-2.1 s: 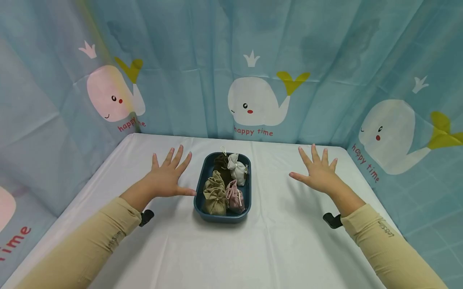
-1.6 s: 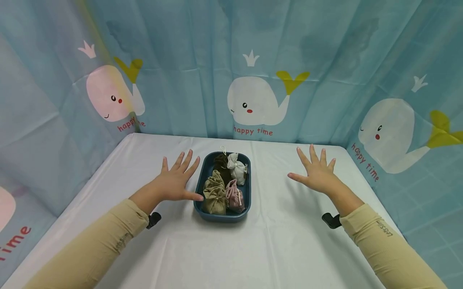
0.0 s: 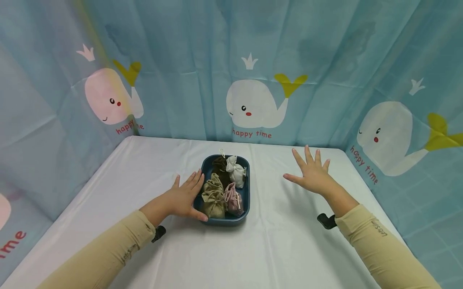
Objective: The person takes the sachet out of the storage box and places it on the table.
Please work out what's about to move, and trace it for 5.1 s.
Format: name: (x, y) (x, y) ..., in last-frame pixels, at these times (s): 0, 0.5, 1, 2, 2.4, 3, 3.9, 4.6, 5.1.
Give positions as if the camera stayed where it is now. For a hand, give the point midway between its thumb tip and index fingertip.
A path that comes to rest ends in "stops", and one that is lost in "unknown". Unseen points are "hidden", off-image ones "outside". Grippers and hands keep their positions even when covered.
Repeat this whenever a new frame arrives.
right hand: (286, 163) (281, 159) (266, 159) (238, 169) (231, 178) (227, 184) (229, 195) (231, 191) (234, 183)

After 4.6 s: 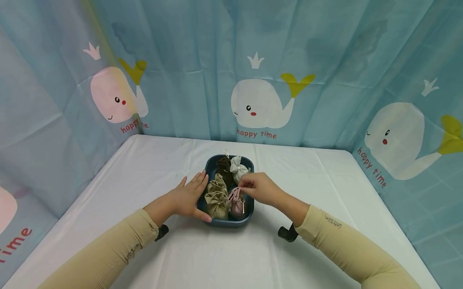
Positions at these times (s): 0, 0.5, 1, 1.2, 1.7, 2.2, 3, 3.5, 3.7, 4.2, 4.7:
pink drawstring sachet: (237, 204) (239, 199) (243, 192) (248, 187) (262, 175) (271, 169) (276, 170) (275, 175) stops
right hand: (234, 192) (238, 185) (244, 176) (249, 171) (266, 158) (276, 154) (279, 158) (279, 163) (278, 164) (279, 162) (281, 156)

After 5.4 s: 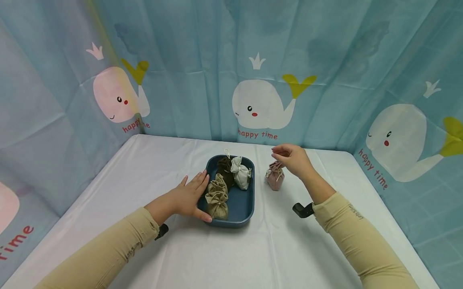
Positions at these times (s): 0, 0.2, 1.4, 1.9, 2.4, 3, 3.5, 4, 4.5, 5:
plain khaki sachet: (218, 206) (218, 206) (218, 206) (218, 206) (218, 206) (216, 207) (216, 207) (219, 202) (225, 196) (235, 185)
right hand: (267, 154) (258, 158) (225, 191) (220, 197) (215, 201) (217, 200) (216, 199) (219, 192) (225, 184) (239, 172)

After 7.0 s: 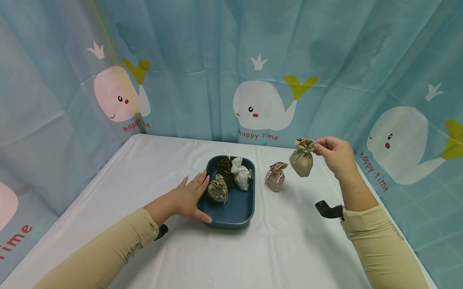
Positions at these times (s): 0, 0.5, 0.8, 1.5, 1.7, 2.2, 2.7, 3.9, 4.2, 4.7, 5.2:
plain khaki sachet: (302, 158) (303, 164) (299, 167) (292, 173) (291, 174) stops
right hand: (311, 145) (313, 152) (309, 156) (300, 163) (299, 164) (298, 168) (297, 168) (292, 156) (279, 155) (261, 154) (240, 160)

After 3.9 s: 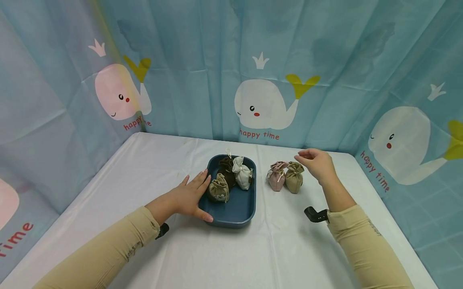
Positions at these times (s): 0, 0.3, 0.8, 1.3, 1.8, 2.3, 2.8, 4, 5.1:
right hand: (293, 156) (280, 155) (262, 154) (241, 159) (227, 166) (219, 169) (217, 174) (214, 182) (221, 175)

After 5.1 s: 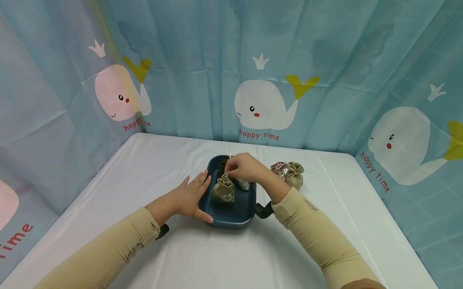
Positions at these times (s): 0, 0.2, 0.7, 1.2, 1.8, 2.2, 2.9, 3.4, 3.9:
khaki sachet with pale pattern: (224, 189) (225, 188) (231, 183) (240, 175) (256, 168) (271, 161) (295, 158) (312, 159) (319, 163)
right hand: (221, 176) (223, 174) (232, 168) (242, 161) (260, 152) (278, 146) (304, 143) (323, 143) (331, 148)

